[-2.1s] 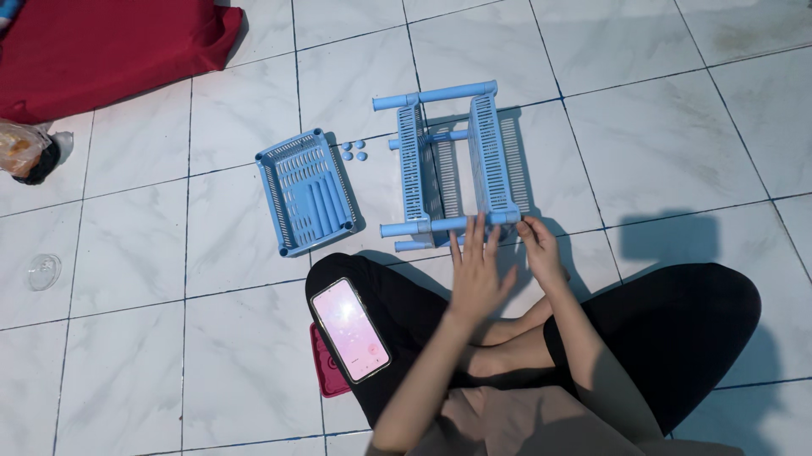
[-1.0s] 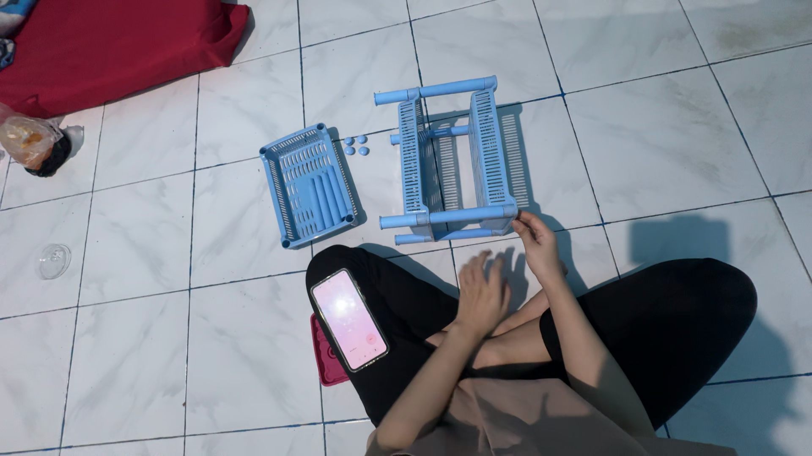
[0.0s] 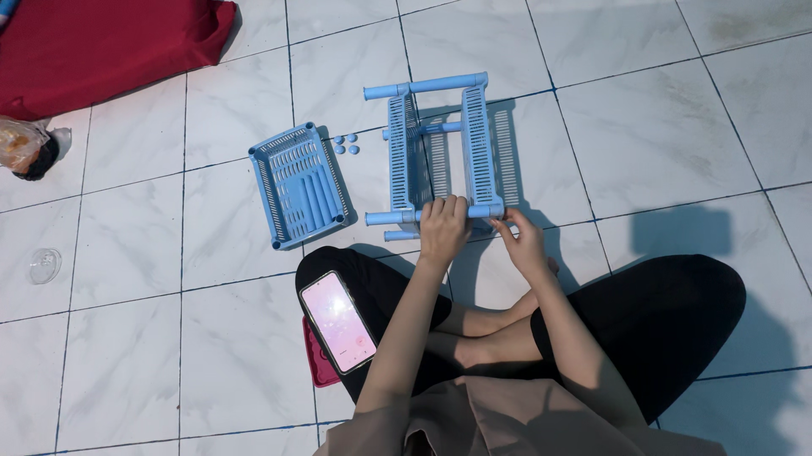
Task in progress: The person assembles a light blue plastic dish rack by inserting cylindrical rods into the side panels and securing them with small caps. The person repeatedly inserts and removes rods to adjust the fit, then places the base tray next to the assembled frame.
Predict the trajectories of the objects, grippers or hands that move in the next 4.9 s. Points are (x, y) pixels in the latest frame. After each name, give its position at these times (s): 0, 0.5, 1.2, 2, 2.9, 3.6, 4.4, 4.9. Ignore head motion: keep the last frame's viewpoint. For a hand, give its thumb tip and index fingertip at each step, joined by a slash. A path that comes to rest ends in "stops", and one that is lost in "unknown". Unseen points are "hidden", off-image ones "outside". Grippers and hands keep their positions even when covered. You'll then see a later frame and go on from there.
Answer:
left hand: (467, 215)/(461, 210) (468, 216)/(461, 218) (470, 222)/(462, 210) (498, 213)/(470, 206) (503, 210)/(469, 213) (506, 217)/(468, 217) (493, 215)/(463, 218) (487, 217)/(468, 213)
right hand: (494, 222)/(499, 213) (498, 221)/(503, 202) (498, 224)/(503, 192) (504, 191)/(496, 193) stops

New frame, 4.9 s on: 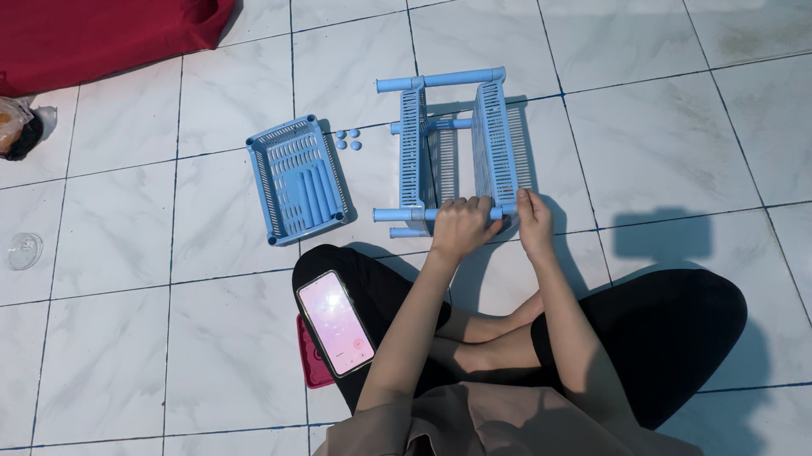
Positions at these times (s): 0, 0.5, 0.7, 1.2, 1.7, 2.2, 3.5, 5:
light blue plastic rack frame: (453, 151) (455, 149) (453, 150) (452, 149) (448, 147) (448, 146) (466, 161) (462, 150)
left hand: (499, 220)/(480, 215) (481, 242)/(476, 227) (471, 255)/(471, 231) (465, 252)/(463, 224) (455, 250)/(451, 222) (454, 229)/(444, 215) (494, 226)/(474, 204) (505, 193)/(494, 198)
right hand: (522, 191)/(512, 195) (546, 194)/(521, 188) (529, 213)/(526, 201) (491, 235)/(500, 228) (492, 228)/(498, 226) (492, 219)/(497, 214) (547, 214)/(541, 198) (543, 179)/(523, 181)

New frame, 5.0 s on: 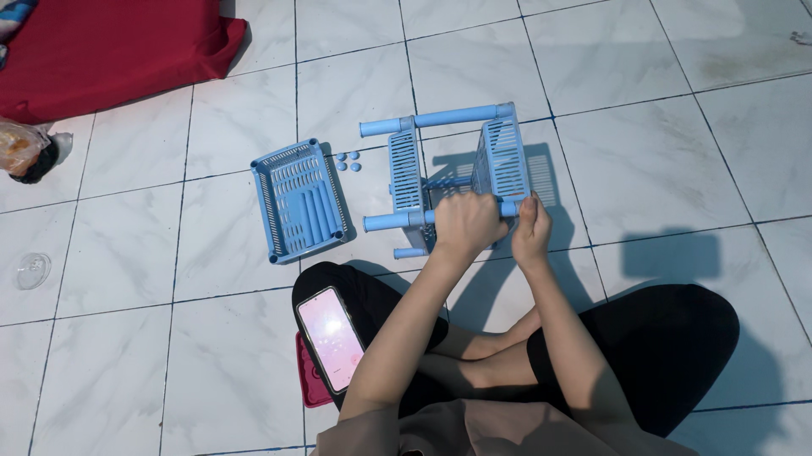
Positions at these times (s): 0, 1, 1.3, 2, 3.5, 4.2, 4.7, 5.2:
light blue plastic rack frame: (453, 172) (449, 170) (451, 171) (452, 168) (454, 166) (463, 158) (453, 167) (452, 169)
left hand: (495, 213)/(484, 218) (494, 214)/(484, 195) (499, 216)/(490, 205) (510, 215)/(481, 208) (513, 216)/(479, 205) (499, 147)/(481, 114) (502, 151)/(466, 108) (500, 160)/(466, 110)
right hand: (530, 200)/(512, 202) (519, 194)/(510, 198) (538, 183)/(518, 195) (548, 183)/(523, 182) (545, 192)/(527, 203) (536, 196)/(517, 193) (534, 205)/(516, 199) (546, 190)/(522, 192)

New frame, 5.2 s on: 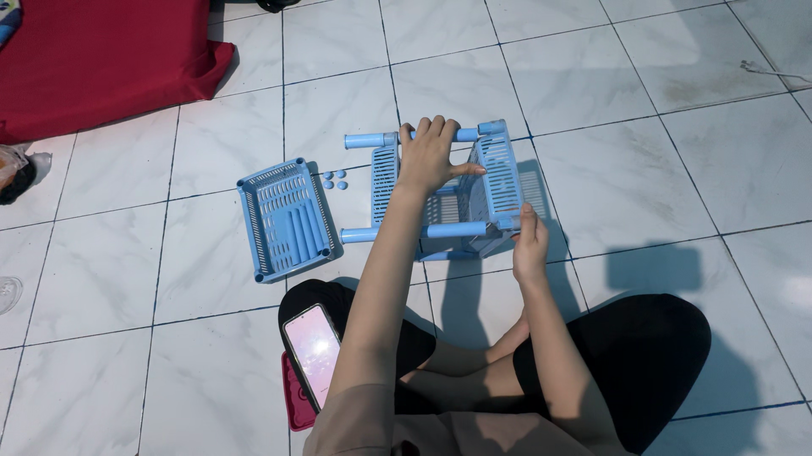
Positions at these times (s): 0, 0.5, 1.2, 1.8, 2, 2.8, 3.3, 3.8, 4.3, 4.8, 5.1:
left hand: (487, 179)/(453, 131) (485, 179)/(455, 133) (477, 163)/(467, 108) (471, 287)/(465, 259) (465, 281)/(457, 249) (444, 275)/(443, 258) (465, 272)/(459, 256) (468, 267)/(458, 252) (469, 269)/(460, 254) (462, 269)/(458, 254) (461, 269)/(458, 251)
right hand: (530, 207)/(508, 209) (526, 208)/(506, 208) (514, 246)/(494, 244) (501, 256)/(500, 250) (491, 270)/(493, 253) (477, 276)/(483, 266) (490, 265)/(495, 256) (489, 268)/(491, 251) (493, 265)/(491, 248) (498, 263)/(493, 247) (500, 255)/(492, 245)

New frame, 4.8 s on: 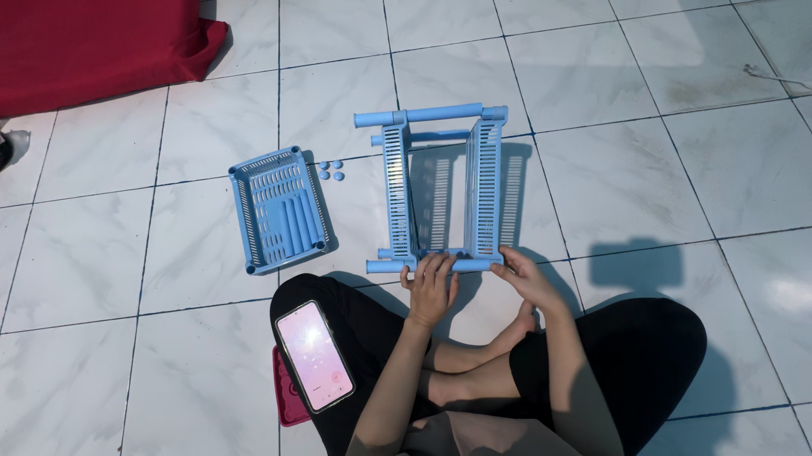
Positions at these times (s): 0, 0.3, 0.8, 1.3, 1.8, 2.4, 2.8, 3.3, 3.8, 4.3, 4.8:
left hand: (455, 273)/(451, 257) (454, 272)/(451, 254) (459, 273)/(447, 243) (473, 260)/(467, 249) (471, 262)/(462, 256) (464, 260)/(456, 255) (464, 260)/(456, 256) (470, 254)/(458, 248) (466, 281)/(480, 265) (457, 296)/(465, 276) (446, 285)/(454, 258)
right hand: (491, 267)/(487, 249) (494, 259)/(486, 248) (504, 246)/(492, 243) (499, 247)/(490, 241) (499, 248)/(490, 239) (509, 242)/(500, 235) (512, 243)/(502, 235) (510, 243)/(500, 235) (511, 241)/(504, 234) (528, 241)/(515, 236) (486, 269)/(492, 260)

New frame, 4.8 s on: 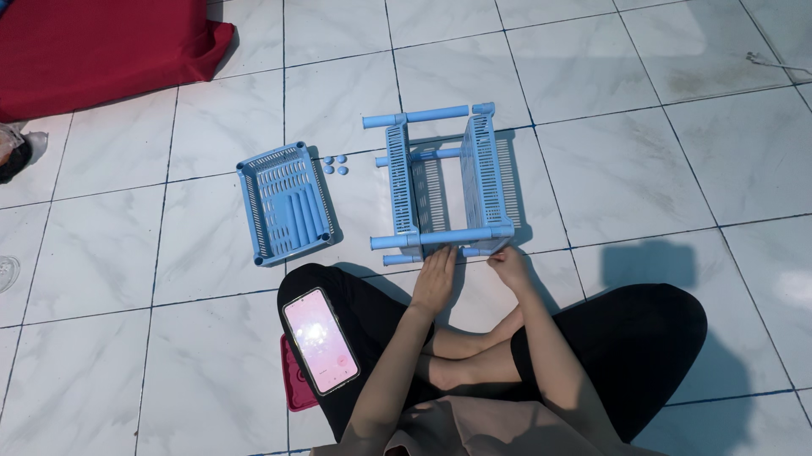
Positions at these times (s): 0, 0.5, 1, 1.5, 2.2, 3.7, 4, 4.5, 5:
left hand: (445, 273)/(452, 247) (444, 275)/(448, 247) (439, 273)/(442, 255) (440, 266)/(446, 247) (446, 250)/(458, 228) (470, 229)/(462, 204) (470, 228)/(461, 204) (500, 232)/(454, 215) (497, 222)/(458, 223)
right hand: (485, 258)/(491, 249) (482, 254)/(487, 248) (477, 272)/(480, 259) (484, 265)/(485, 251) (507, 247)/(508, 230) (499, 246)/(503, 235) (510, 235)/(504, 230) (520, 194)/(510, 190) (514, 215)/(506, 202)

